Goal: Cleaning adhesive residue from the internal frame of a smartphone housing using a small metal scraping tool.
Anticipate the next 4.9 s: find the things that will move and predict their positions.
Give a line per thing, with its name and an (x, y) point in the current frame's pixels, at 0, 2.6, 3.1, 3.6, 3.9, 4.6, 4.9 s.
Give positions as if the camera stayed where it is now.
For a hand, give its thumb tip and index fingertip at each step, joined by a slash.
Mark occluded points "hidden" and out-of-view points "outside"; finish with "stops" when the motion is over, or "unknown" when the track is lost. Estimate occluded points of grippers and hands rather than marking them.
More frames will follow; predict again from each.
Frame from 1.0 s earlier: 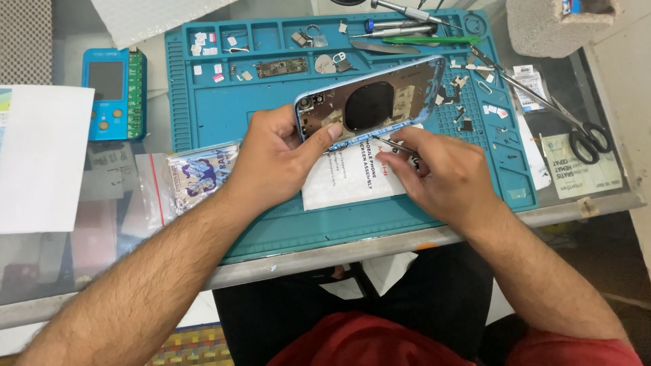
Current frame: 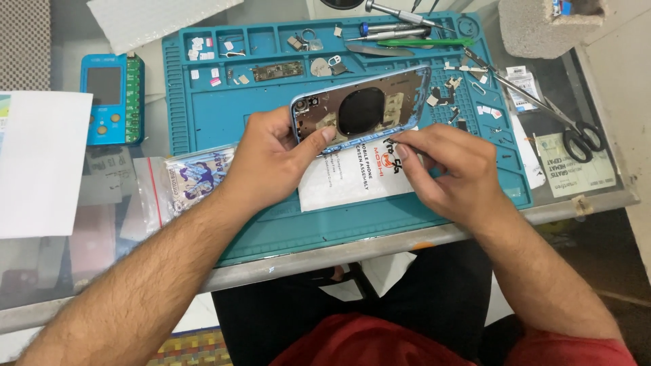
blue smartphone housing: (361, 110) (360, 125) (359, 123) (354, 126) stops
small metal scraping tool: (412, 148) hidden hidden (439, 152) (437, 154) (430, 155) (428, 153)
left hand: (330, 127)/(338, 120) (326, 139)/(338, 130) (332, 140)/(333, 120) (328, 145)/(321, 104) (328, 144)/(322, 104) stops

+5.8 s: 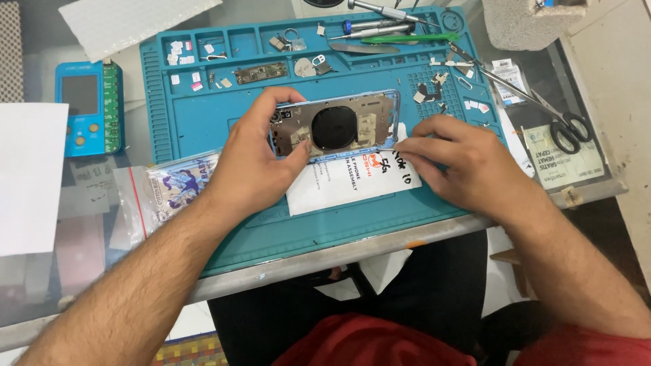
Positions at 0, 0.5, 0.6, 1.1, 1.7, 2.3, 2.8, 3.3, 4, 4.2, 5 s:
small metal scraping tool: (407, 150) (403, 145) (401, 144) (406, 139) hidden hidden hidden (382, 147) (370, 154) (368, 155) (362, 159)
right hand: (408, 154)/(396, 145) (400, 145)/(401, 143) (399, 144)/(399, 143) (404, 145)/(400, 137) outside/(608, 16) outside/(617, 9) outside (399, 158)/(384, 140) (372, 168)/(354, 159) (373, 169)/(350, 161) (372, 163)/(359, 159)

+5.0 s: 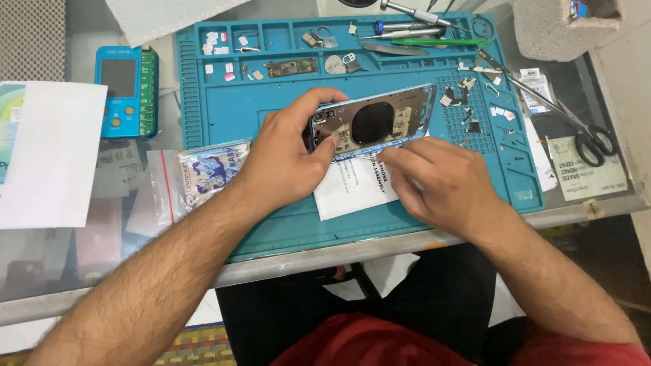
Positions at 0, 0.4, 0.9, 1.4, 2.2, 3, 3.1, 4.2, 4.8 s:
blue smartphone housing: (372, 123) (372, 123) (372, 125) (372, 125) (375, 112) (375, 109) (376, 107) (373, 90) (372, 90)
small metal scraping tool: (389, 158) (389, 155) (397, 158) (381, 156) (368, 155) (376, 151) (374, 150) (388, 148) (387, 148)
left hand: (333, 139)/(348, 101) (333, 141)/(348, 103) (334, 142)/(349, 105) (336, 141)/(345, 105) (337, 135)/(343, 97) (338, 134)/(342, 96) (338, 133)/(342, 95) (337, 129)/(334, 95) (338, 128)/(333, 94)
right hand: (398, 162)/(386, 157) (394, 162)/(381, 158) (391, 161)/(377, 160) (388, 162)/(371, 159) (374, 158)/(374, 152) (385, 149)/(379, 149) (383, 148)/(380, 148) (377, 152)/(384, 138) (382, 148)/(384, 138)

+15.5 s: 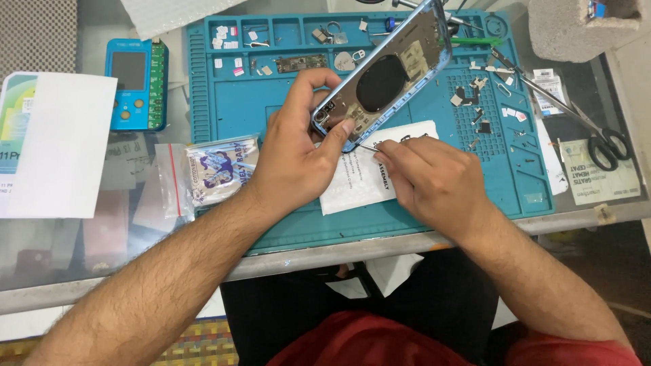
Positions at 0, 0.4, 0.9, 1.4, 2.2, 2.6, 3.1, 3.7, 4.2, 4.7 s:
blue smartphone housing: (381, 79) (381, 78) (383, 77) (382, 77) (384, 76) (379, 74) (374, 75) (370, 73) (370, 72) (356, 71)
left hand: (348, 122)/(341, 87) (348, 121)/(340, 86) (349, 122)/(340, 86) (349, 121)/(340, 88) (352, 123)/(339, 91) (351, 122)/(336, 92) (351, 125)/(328, 89) (351, 119)/(343, 83) (351, 117)/(342, 69) (351, 112)/(345, 76)

